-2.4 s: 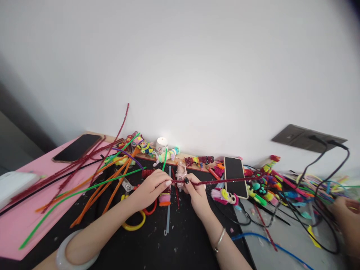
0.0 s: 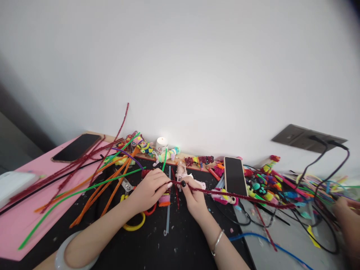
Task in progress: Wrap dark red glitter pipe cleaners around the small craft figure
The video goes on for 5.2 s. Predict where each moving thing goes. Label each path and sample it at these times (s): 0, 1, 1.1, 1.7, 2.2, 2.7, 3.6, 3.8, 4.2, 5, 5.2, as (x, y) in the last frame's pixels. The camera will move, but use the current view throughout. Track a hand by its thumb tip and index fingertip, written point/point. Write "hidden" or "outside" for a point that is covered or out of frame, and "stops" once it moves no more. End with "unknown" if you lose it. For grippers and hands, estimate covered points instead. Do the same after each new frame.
dark red glitter pipe cleaner: (223, 194) (236, 214) (236, 211) (236, 209) (232, 204) (225, 217) (213, 225) (216, 225) (218, 222) stops
right hand: (183, 182)/(180, 189) (182, 185)/(176, 188) (183, 183)/(177, 187) (185, 181)/(180, 187) (184, 182)/(178, 187) (182, 185)/(176, 188) (179, 188)/(173, 190) (180, 187)/(174, 190) (181, 186)/(176, 192) stops

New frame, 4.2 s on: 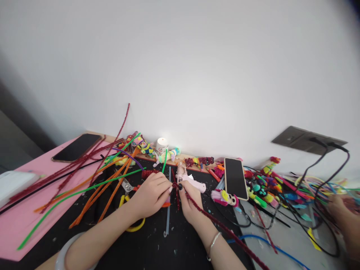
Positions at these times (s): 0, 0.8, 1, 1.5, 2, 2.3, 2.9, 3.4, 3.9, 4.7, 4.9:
dark red glitter pipe cleaner: (218, 224) (217, 223) (220, 224) (220, 223) (222, 196) (216, 192) (214, 190) (215, 193) (217, 190) (223, 198) (223, 199)
left hand: (170, 187)/(171, 193) (171, 187)/(171, 193) (170, 188)/(170, 195) (170, 187)/(170, 194) (169, 184)/(173, 185) (170, 186)/(173, 190) (170, 187)/(172, 193) (170, 186)/(171, 192) (170, 185)/(172, 190) stops

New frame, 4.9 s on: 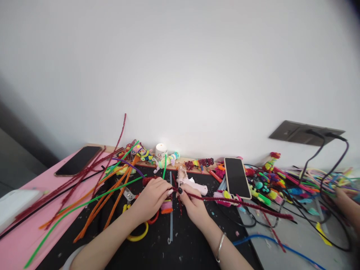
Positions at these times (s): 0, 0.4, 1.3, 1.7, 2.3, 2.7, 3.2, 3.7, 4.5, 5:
dark red glitter pipe cleaner: (225, 200) (223, 199) (223, 198) (223, 198) (224, 200) (226, 201) (228, 213) (227, 212) stops

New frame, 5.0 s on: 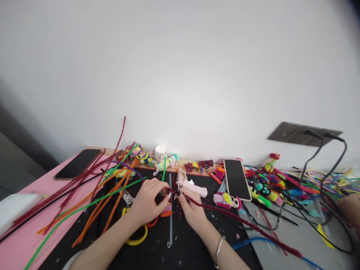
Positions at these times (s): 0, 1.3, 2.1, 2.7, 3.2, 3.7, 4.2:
dark red glitter pipe cleaner: (226, 212) (224, 204) (215, 192) (204, 187) (185, 168) (182, 166) (188, 172)
left hand: (166, 194)/(169, 191) (168, 194)/(166, 199) (168, 193)/(171, 190) (165, 184)/(165, 184) (161, 174)/(158, 174) (159, 173)/(156, 172) (163, 178)/(160, 177)
right hand: (179, 192)/(176, 201) (178, 191)/(178, 203) (184, 184)/(182, 200) (185, 187)/(184, 188) (192, 192)/(189, 178) (189, 192)/(186, 188) unknown

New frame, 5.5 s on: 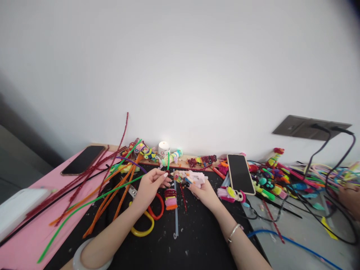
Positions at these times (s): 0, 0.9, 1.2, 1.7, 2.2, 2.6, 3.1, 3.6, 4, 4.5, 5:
right hand: (187, 185)/(185, 182) (187, 185)/(193, 191) (187, 185)/(194, 191) (187, 185)/(193, 190) (188, 185)/(193, 190) (188, 184)/(193, 189) (188, 183)/(192, 187) (189, 182)/(192, 185) (187, 186)/(185, 184) stops

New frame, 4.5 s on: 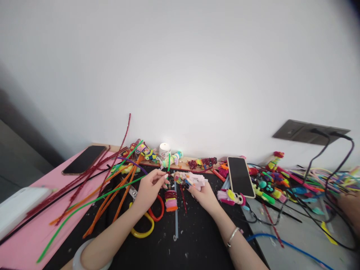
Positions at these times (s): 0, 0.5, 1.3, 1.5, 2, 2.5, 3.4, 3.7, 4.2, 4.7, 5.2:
dark red glitter pipe cleaner: (193, 171) (194, 172) (193, 170) (192, 170) (186, 166) (180, 161) (202, 178) (206, 176) stops
left hand: (168, 175)/(166, 178) (168, 176)/(167, 178) (167, 174)/(166, 177) (167, 174)/(165, 176) (161, 168)/(160, 170) (154, 164)/(153, 166) (176, 184)/(173, 187) (177, 186)/(175, 191) (178, 189)/(176, 198) (178, 192)/(177, 200) (177, 193)/(177, 201)
right hand: (188, 187)/(186, 186) (188, 187)/(187, 187) (190, 185)/(187, 183) (189, 186)/(186, 183) (193, 186)/(190, 182) (196, 189)/(190, 175) (193, 178)/(191, 190) (193, 178)/(192, 190) (192, 177)/(189, 192) (190, 179)/(187, 192) (189, 180)/(186, 195)

